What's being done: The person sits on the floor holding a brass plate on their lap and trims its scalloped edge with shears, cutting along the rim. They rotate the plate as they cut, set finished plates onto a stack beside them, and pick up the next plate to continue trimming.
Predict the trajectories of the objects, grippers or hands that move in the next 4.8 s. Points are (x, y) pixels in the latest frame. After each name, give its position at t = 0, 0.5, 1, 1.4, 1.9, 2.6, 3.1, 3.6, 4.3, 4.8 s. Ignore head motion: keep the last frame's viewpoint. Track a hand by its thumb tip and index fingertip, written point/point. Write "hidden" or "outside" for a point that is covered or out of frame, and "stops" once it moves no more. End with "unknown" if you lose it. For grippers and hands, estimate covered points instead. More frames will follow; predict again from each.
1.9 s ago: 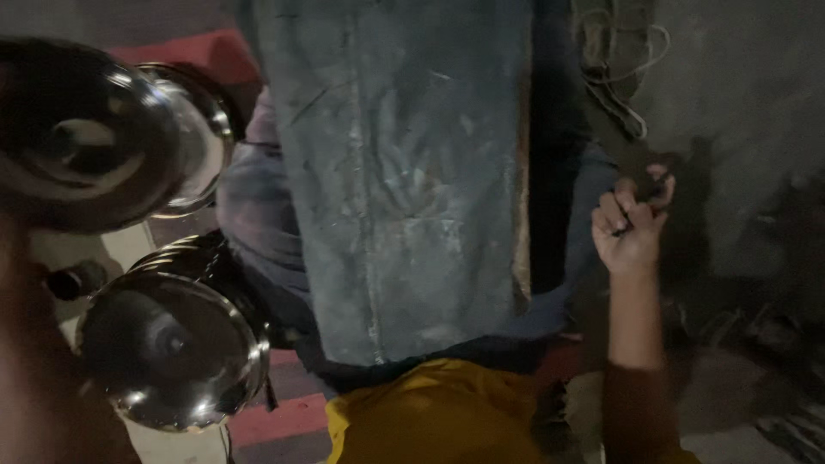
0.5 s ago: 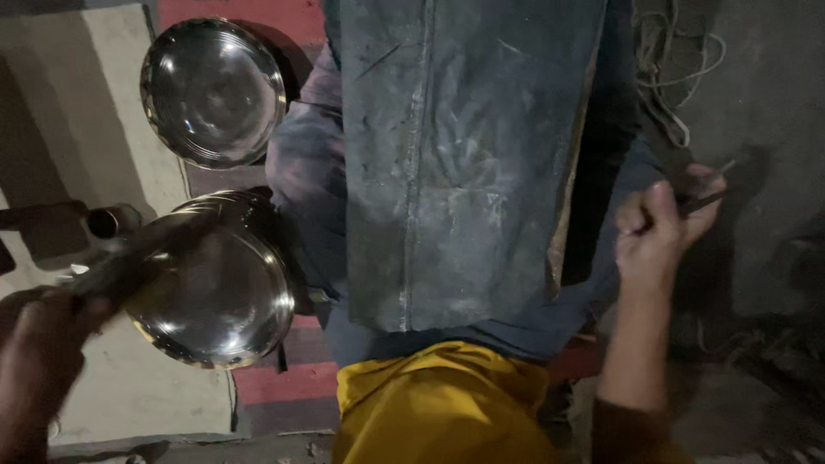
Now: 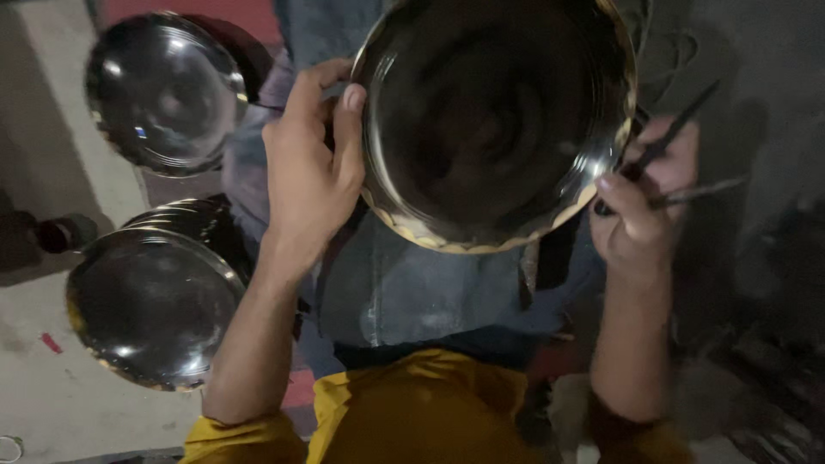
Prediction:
dark plate with scalloped brass rim: (494, 110) (487, 99) (497, 113) (501, 120) (503, 119) (495, 101) (458, 114) stops
two-pronged metal tool (shears or dividers): (655, 174) (704, 172) (591, 175) (590, 175) (590, 178) (557, 146) (458, 76) (495, 89) (465, 86) (460, 84)
left hand: (349, 89)/(344, 62) (475, 136)/outside (482, 157)/(384, 51) (475, 173)/(391, 54) (476, 178)/(389, 53) (438, 133)/(372, 44) (366, 92)/(356, 83) (369, 95)/(361, 101) (370, 94)/(363, 100) (371, 86)/(363, 95)
right hand: (600, 179)/(639, 145) (610, 205)/(672, 147) (583, 207)/(544, 177) (552, 219)/(605, 115) (557, 222)/(605, 121) (545, 176)/(558, 87) (461, 91)/(425, 76) (514, 131)/(487, 86) (481, 82)/(465, 49) (483, 84)/(480, 53)

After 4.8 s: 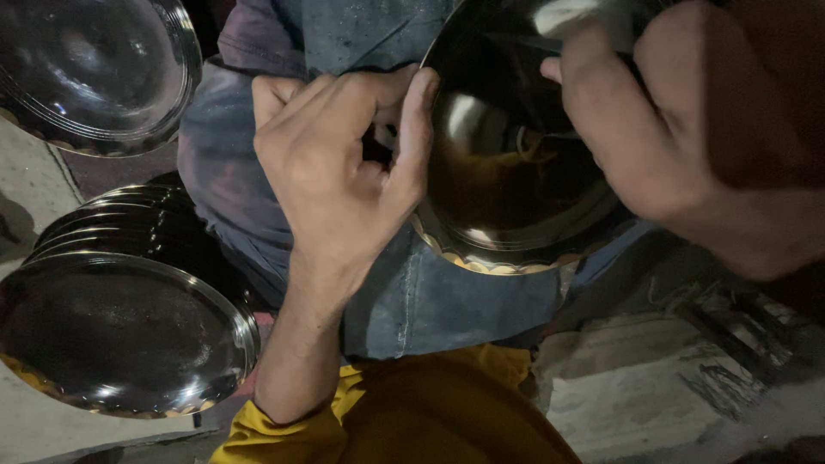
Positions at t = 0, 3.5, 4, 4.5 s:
two-pronged metal tool (shears or dividers): (548, 77) (583, 71) (600, 81) (595, 89)
right hand: (582, 82)/(586, 38) (617, 12)/outside outside/(676, 8) (616, 9)/(675, 3)

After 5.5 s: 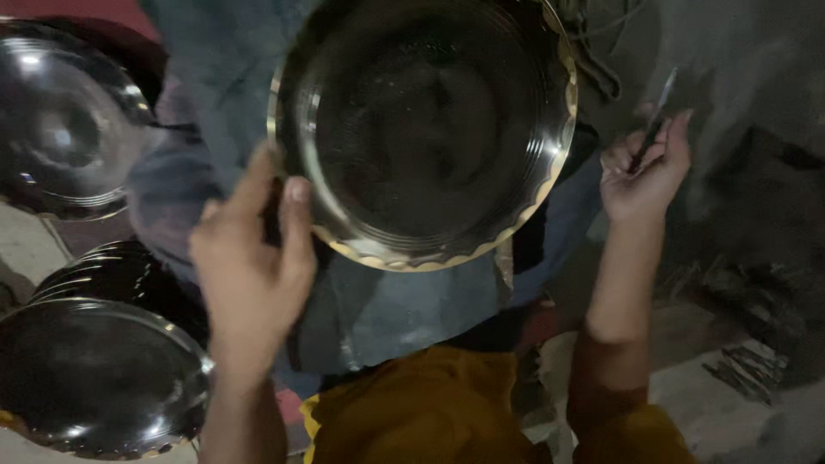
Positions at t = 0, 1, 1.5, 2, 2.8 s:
dark plate with scalloped brass rim: (423, 122) (419, 142) hidden hidden (24, 126)
dark plate with scalloped brass rim: (90, 379) (90, 379) (90, 379) (90, 379) (47, 386)
left hand: (293, 180)/(275, 141) (254, 121)/(251, 92) unknown
right hand: (704, 101)/(658, 105) (687, 102)/(664, 98) (681, 98)/(647, 89) (675, 85)/(640, 79) (646, 94)/(670, 68)

